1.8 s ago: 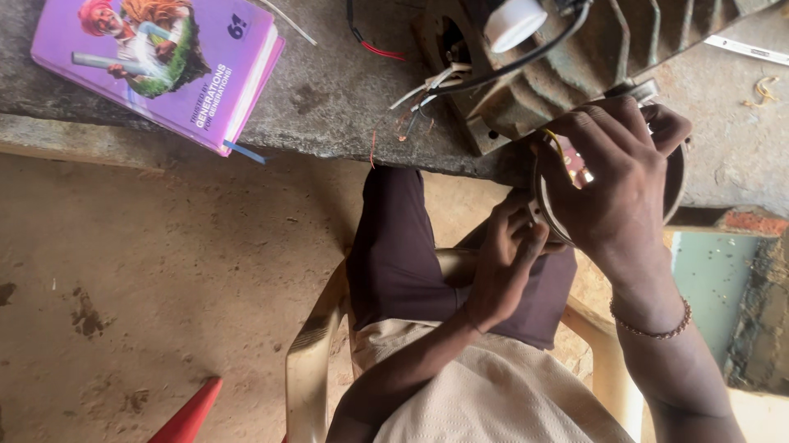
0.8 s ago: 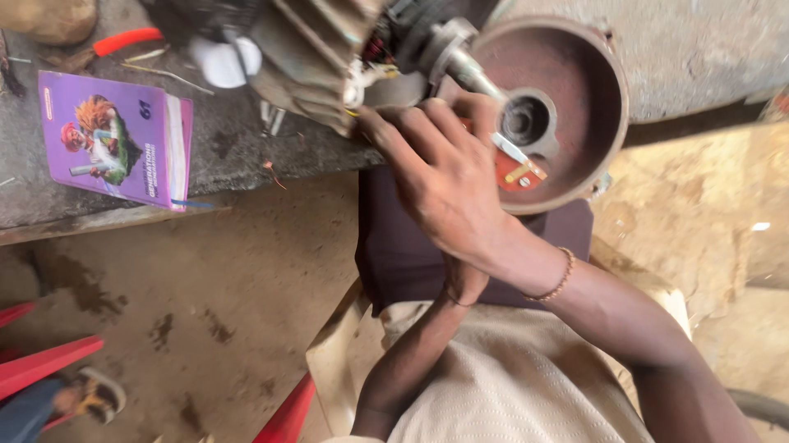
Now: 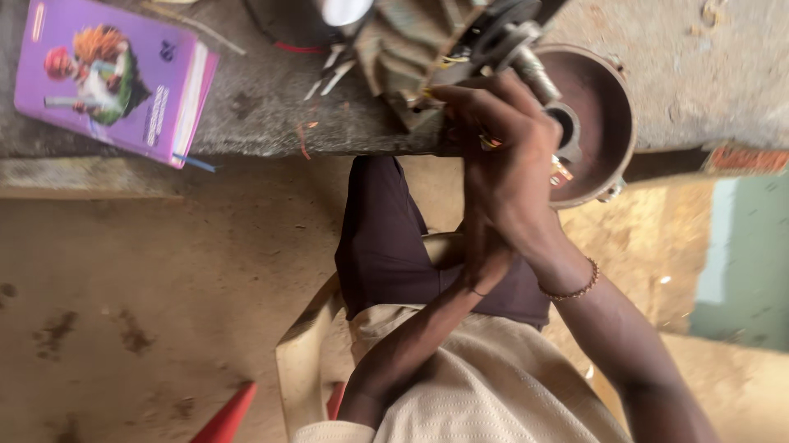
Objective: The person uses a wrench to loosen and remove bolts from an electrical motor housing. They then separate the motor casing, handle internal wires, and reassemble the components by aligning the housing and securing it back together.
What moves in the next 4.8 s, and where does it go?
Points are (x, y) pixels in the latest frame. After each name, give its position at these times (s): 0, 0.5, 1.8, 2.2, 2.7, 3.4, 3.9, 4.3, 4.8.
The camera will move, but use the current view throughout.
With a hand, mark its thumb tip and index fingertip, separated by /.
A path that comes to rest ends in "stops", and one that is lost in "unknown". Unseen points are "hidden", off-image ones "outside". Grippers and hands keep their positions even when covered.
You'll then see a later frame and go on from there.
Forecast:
round metal motor end cover: (557, 127) (591, 113) (557, 152) (561, 140) (491, 163) (500, 158) (524, 146) (584, 105) (616, 69)
pair of yellow wires: (429, 95) hidden hidden (429, 115) (489, 92) (483, 73) (475, 76) (579, 151) (608, 147)
left hand: (530, 196)/(503, 161) (551, 190)/(532, 152) (531, 212)/(495, 167) (530, 216)/(503, 180) (455, 243)/(443, 230) (450, 239)/(441, 231) (457, 225)/(448, 219) (558, 190)/(543, 191) (573, 168)/(565, 140)
right hand: (460, 121)/(438, 88) (437, 102)/(428, 92) (445, 95)/(437, 93) (444, 125)/(443, 106) (499, 147)/(514, 109) (500, 135)/(510, 79) (490, 127)/(506, 78) (599, 154)/(617, 144) (621, 148)/(639, 144)

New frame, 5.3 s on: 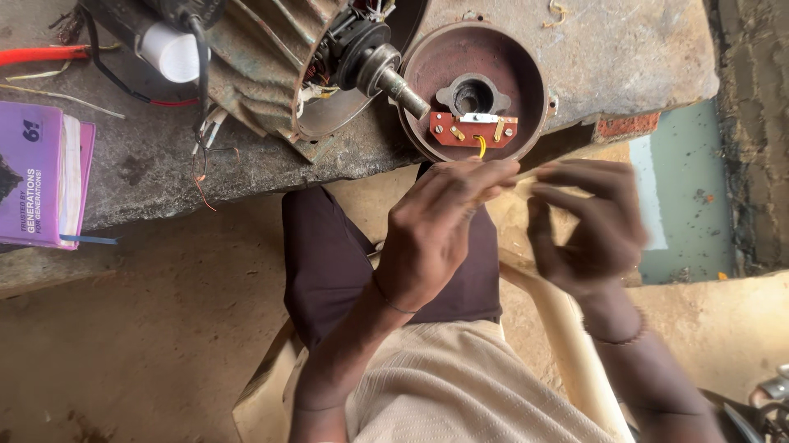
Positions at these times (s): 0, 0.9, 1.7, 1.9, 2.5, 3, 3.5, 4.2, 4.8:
pair of yellow wires: (482, 150) (537, 180) (538, 177) (539, 169) (531, 171) (508, 169) (468, 153) (433, 151) (428, 151)
left hand: (483, 192)/(502, 163) (508, 191)/(539, 160) (521, 175)/(528, 157) (514, 176)/(520, 158) (509, 178)/(516, 164) (491, 168)/(498, 153) (462, 190)/(474, 174) (388, 169)/(383, 154) (364, 165)/(362, 148)
right hand: (521, 202)/(536, 189) (557, 187)/(564, 184) (557, 193)/(576, 191) (549, 191)/(549, 190) (551, 182)/(557, 209) (514, 205)/(514, 178) (491, 220)/(483, 178) (546, 122)/(535, 144) (514, 127)/(507, 127)

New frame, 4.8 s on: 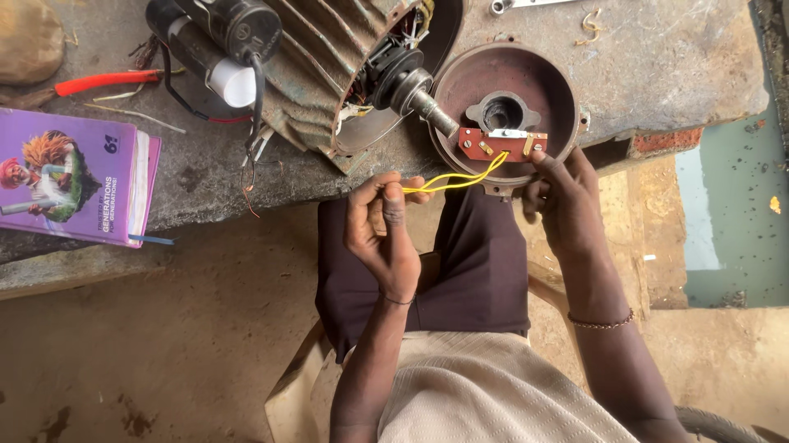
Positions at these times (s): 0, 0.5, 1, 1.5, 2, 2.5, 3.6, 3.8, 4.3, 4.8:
round metal motor end cover: (505, 117) (503, 143) (473, 147) (483, 140) (501, 143) (491, 150) (495, 142) (497, 143) (510, 157) (535, 121)
pair of yellow wires: (456, 180) (414, 197) (373, 207) (375, 185) (418, 168) (427, 176) (420, 140) (396, 132) (381, 137) (382, 133)
left hand: (394, 192)/(393, 175) (334, 200)/(342, 186) (287, 216)/(292, 198) (324, 191)/(315, 173) (371, 172)/(350, 161) (370, 184)/(356, 176) (455, 222)/(457, 189) (453, 208)/(461, 179) (458, 218)/(461, 185) (480, 197)/(492, 162)
right hand: (543, 154)/(538, 153) (525, 187)/(546, 151) (496, 187)/(495, 170) (521, 159)/(514, 155) (552, 159)/(571, 112) (563, 177)/(593, 140) (449, 177)/(445, 147) (440, 180)/(428, 137) (434, 178)/(413, 142) (438, 156)/(420, 138)

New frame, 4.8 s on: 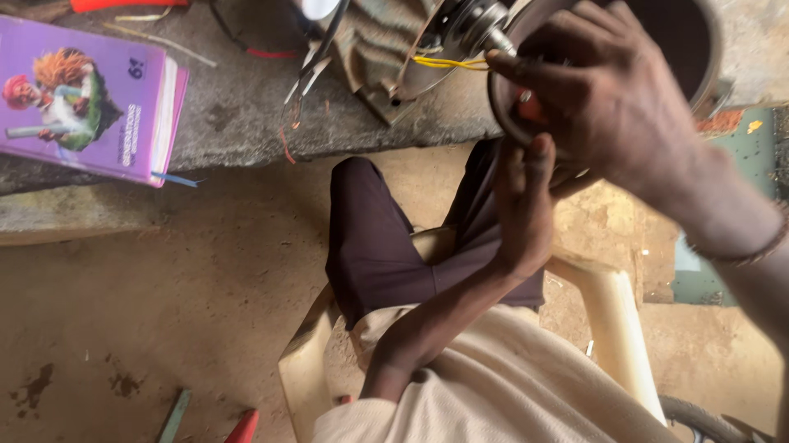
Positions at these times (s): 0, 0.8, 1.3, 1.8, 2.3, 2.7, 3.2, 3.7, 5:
round metal motor end cover: (604, 71) (579, 64) (535, 93) (511, 101) (509, 94) (505, 97) (503, 103) (505, 101) (521, 76)
pair of yellow wires: (450, 63) (436, 65) (442, 64) (446, 60) (435, 63) (486, 52) (509, 76) (484, 72) (472, 78)
left hand: (539, 148)/(547, 116) (537, 150)/(544, 112) (539, 147)/(529, 111) (518, 147)/(522, 119) (532, 139)/(542, 112) (535, 133)/(532, 106) (541, 141)/(535, 114) (546, 141)/(542, 117) (527, 130)/(537, 96)
right hand: (508, 94)/(495, 69) (472, 79)/(458, 55) (467, 79)/(460, 51) (471, 72)/(486, 45) (454, 68)/(447, 49) (469, 46)/(469, 60) (455, 61)/(455, 65) (463, 62)/(461, 60) (576, 135)/(553, 84)

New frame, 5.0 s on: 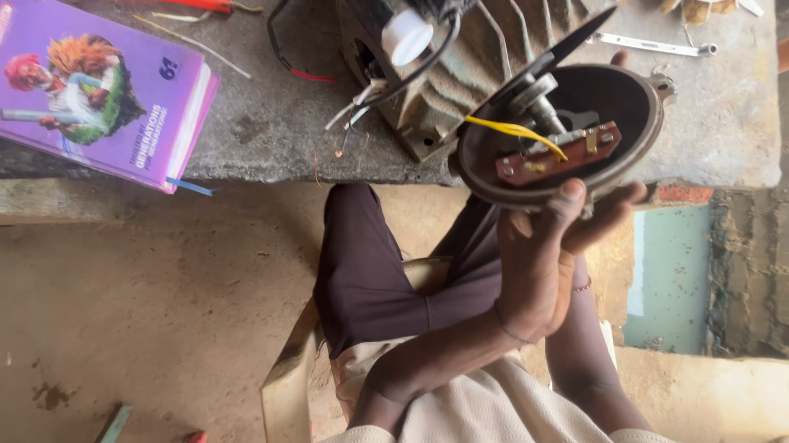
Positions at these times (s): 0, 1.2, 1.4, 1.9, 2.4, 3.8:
round metal motor end cover: (561, 135) (592, 99) (590, 93) (590, 86) (573, 105) (594, 150)
left hand: (573, 187)/(576, 156) (496, 130)/(523, 102) (498, 95)/(533, 65) (489, 84)/(492, 75) (315, 79)/(317, 63) (362, 83)/(365, 71)
right hand: (600, 194)/(584, 146) (526, 154)/(659, 67) (528, 159)/(654, 80) (514, 155)/(651, 83) (538, 153)/(646, 95) (540, 186)/(631, 144)

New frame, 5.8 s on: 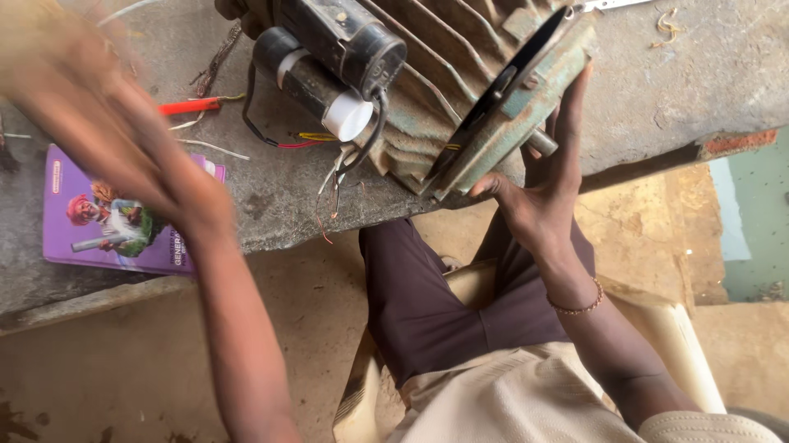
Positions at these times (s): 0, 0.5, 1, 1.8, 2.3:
round metal motor end cover: (518, 108) (521, 109) (569, 66) (544, 46) (576, 63)
finned electric motor with capacitors: (413, 68) (418, 69) (429, 70) (381, 65) (451, 57)
pair of yellow wires: (314, 137) (327, 134) (370, 166) (365, 188) (425, 140)
right hand: (472, 195)/(584, 88) (479, 194)/(584, 89) (513, 126)/(568, 35) (514, 126)/outside (593, 69)/(571, 55)

